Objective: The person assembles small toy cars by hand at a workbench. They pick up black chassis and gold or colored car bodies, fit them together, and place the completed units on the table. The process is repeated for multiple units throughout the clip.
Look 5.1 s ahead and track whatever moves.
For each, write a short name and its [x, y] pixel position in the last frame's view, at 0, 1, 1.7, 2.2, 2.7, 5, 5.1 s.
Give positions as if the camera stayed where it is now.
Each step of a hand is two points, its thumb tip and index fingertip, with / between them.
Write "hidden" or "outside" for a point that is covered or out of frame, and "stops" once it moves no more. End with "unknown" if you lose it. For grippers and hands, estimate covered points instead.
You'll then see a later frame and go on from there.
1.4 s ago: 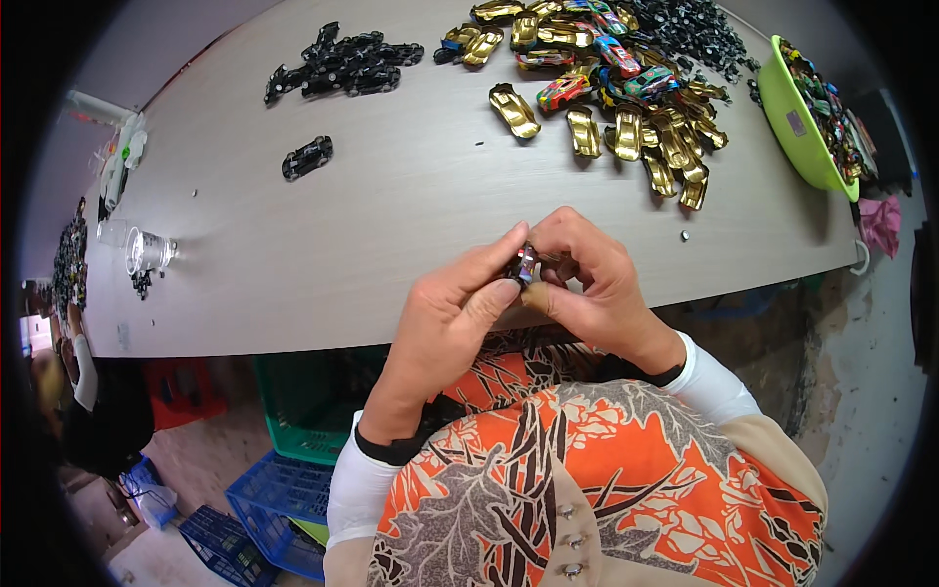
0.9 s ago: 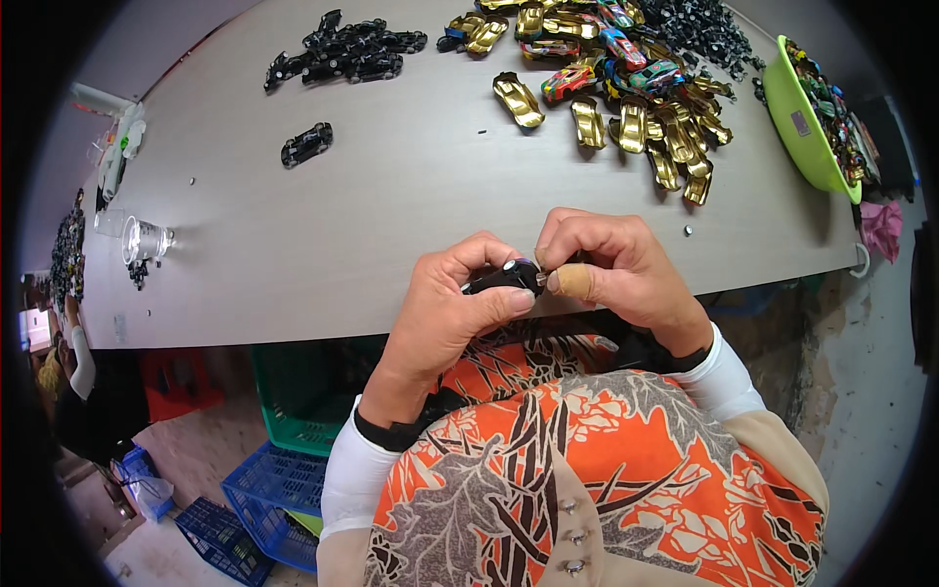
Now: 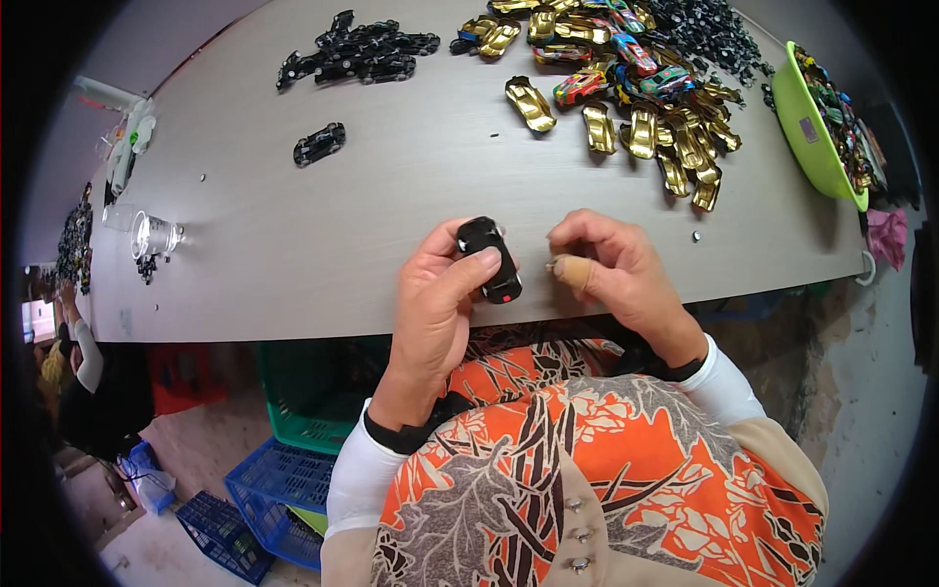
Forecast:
black and purple toy car: [489, 260] [496, 312] hidden hidden hidden hidden hidden
black toy car chassis: [320, 142] [320, 142] [312, 148] [332, 198] [310, 315] [483, 228] [483, 228]
blue car body with gold interior: [530, 104] [530, 104] [505, 116] [540, 192] [552, 186] [522, 222] [522, 221]
left hand: [492, 254]/[488, 230] [501, 322]/[506, 305] [295, 166]/[292, 144] [339, 218]/[337, 202] [312, 319]/[305, 280] [510, 235]/[500, 205] [511, 234]/[500, 204]
right hand: [560, 267]/[548, 253] [517, 308]/[515, 297] [516, 140]/[528, 130] [561, 193]/[562, 180] [579, 167]/[576, 154] [520, 242]/[527, 214] [519, 242]/[525, 215]

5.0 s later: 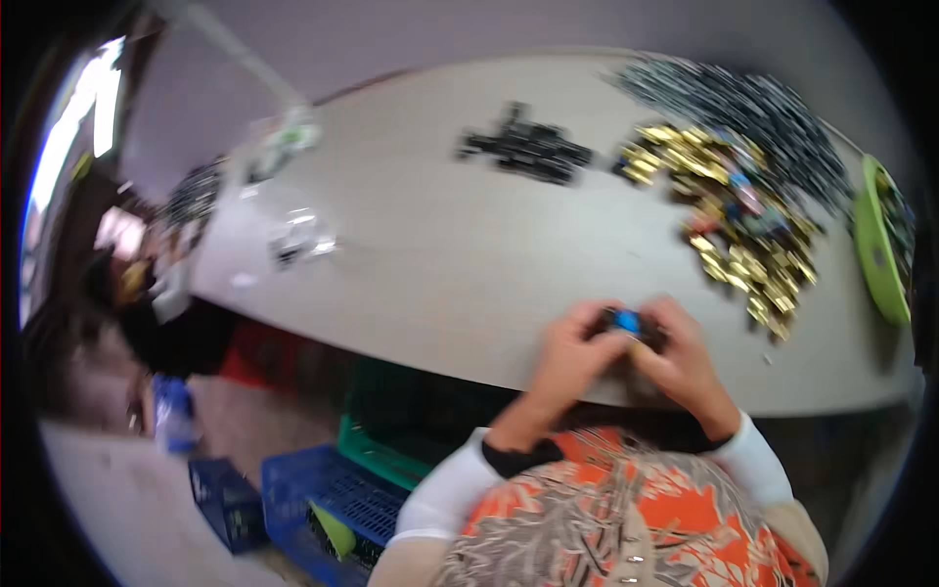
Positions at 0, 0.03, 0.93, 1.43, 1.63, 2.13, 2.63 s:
black toy car chassis: [605, 323] [604, 322] [625, 331] [629, 332] [633, 337] [637, 353] [628, 361]
blue car body with gold interior: [634, 324] [634, 323] [667, 325] [641, 334] [637, 335] [637, 344] [630, 351]
left hand: [624, 333]/[621, 308] [625, 332]/[621, 307] [622, 338]/[625, 292] [637, 357]/[638, 305] [633, 359]/[638, 314] [634, 358]/[648, 322] [636, 384]/[640, 350]
right hand: [630, 340]/[640, 319] [629, 340]/[638, 319] [666, 352]/[675, 299] [650, 357]/[650, 325] [646, 357]/[648, 329] [646, 359]/[650, 342] [670, 362]/[662, 360]

